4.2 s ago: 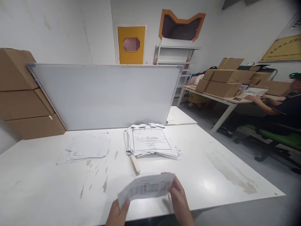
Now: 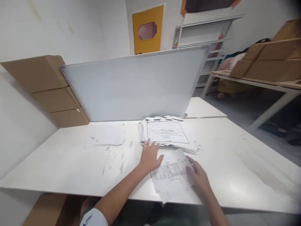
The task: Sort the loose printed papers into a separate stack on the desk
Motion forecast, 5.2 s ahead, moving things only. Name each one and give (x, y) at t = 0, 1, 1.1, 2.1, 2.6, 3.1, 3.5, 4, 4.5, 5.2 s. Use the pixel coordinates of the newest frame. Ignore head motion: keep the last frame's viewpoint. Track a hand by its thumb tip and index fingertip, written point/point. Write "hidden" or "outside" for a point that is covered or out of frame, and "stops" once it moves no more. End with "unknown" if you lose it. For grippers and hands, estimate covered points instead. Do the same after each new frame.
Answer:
printed sheets with a table: (172, 173) (133, 147) (117, 132) (108, 135) stops
sheets with two round stamps and QR code: (167, 132) (167, 132) (167, 132) (171, 136) (173, 137) (172, 140) (162, 167) (154, 167) (167, 173) (168, 172)
right hand: (187, 166)/(185, 157) (151, 139)/(154, 129) (130, 134)/(132, 130) (165, 137)/(171, 129) (153, 139)/(160, 130) (162, 139)/(162, 133) (163, 190)/(156, 175) (159, 205)/(156, 184) (184, 214)/(175, 208) (169, 199)/(162, 204)

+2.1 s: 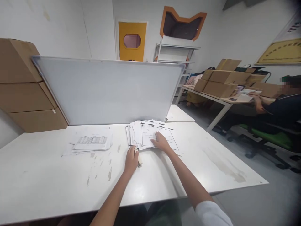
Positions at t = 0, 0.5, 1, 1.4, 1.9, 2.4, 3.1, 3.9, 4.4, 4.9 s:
sheets with two round stamps and QR code: (159, 137) (162, 139) (162, 141) (158, 166) (150, 168) (162, 172) (160, 171) (150, 170) (156, 180) (159, 192)
left hand: (137, 151)/(137, 145) (137, 152)/(137, 147) (136, 153)/(137, 147) (143, 165)/(144, 161) (134, 187)/(149, 184) (136, 180)/(145, 182) (142, 180)/(135, 174) (118, 181)/(115, 176) (119, 179)/(118, 175) unknown
right hand: (152, 139)/(157, 132) (141, 141)/(147, 133) (150, 141)/(149, 136) (155, 191)/(148, 177) (151, 207)/(148, 186) (172, 210)/(164, 207) (160, 199)/(153, 206) (178, 186)/(176, 190) (180, 179)/(177, 174) (185, 186)/(185, 191)

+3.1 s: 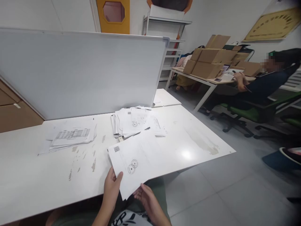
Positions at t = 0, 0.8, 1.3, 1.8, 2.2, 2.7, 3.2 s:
sheets with two round stamps and QR code: (139, 160) (124, 160) (131, 169) (141, 177) (140, 176) (141, 179) (141, 173)
left hand: (123, 170)/(118, 164) (98, 175)/(96, 170) (101, 172)/(100, 168) unknown
right hand: (142, 183)/(136, 189) (158, 169)/(157, 173) (160, 163)/(158, 159) (165, 168)/(166, 171) (162, 160)/(163, 164) stops

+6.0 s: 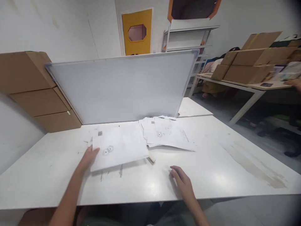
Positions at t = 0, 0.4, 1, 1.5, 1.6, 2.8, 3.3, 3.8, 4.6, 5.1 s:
sheets with two round stamps and QR code: (119, 147) (104, 139) (100, 141) stops
printed form sheets with stamp and QR code: (169, 132) (169, 132) (178, 137) (179, 136) (174, 133) hidden hidden (165, 174) (156, 179) (156, 167)
left hand: (100, 148)/(100, 145) (92, 136)/(88, 132) (104, 147)/(107, 144) (151, 140)/(153, 133) (149, 137)/(152, 134) unknown
right hand: (173, 170)/(171, 170) (172, 169)/(169, 169) (166, 141)/(172, 138) (158, 146)/(159, 135) (159, 146)/(155, 135) unknown

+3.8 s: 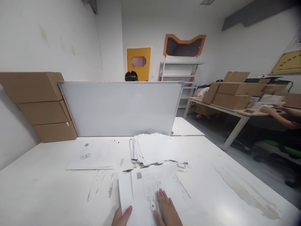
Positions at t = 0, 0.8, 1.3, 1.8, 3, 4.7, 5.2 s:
printed form sheets with stamp and QR code: (158, 195) (145, 198) (147, 183) (154, 213) (157, 199) (119, 201) (97, 152)
right hand: (156, 208)/(155, 191) (174, 192)/(172, 189) (174, 186)/(171, 183) unknown

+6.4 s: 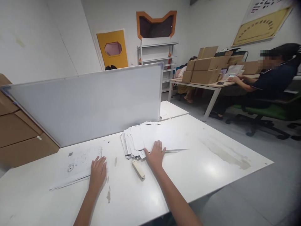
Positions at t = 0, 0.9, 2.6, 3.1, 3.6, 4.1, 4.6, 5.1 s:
sheets with printed text and border: (158, 137) (184, 165) (184, 210) (200, 198) (208, 204) (192, 190) (190, 196) (195, 192)
left hand: (105, 163)/(108, 158) (138, 149)/(141, 148) (153, 225)/(162, 204) outside/(175, 198) (180, 219)/(177, 195) (183, 225)/(175, 201) (166, 203)/(163, 187) (176, 200)/(171, 189)
right hand: (147, 148)/(156, 142) (211, 175)/(210, 171) (189, 168)/(187, 165) unknown

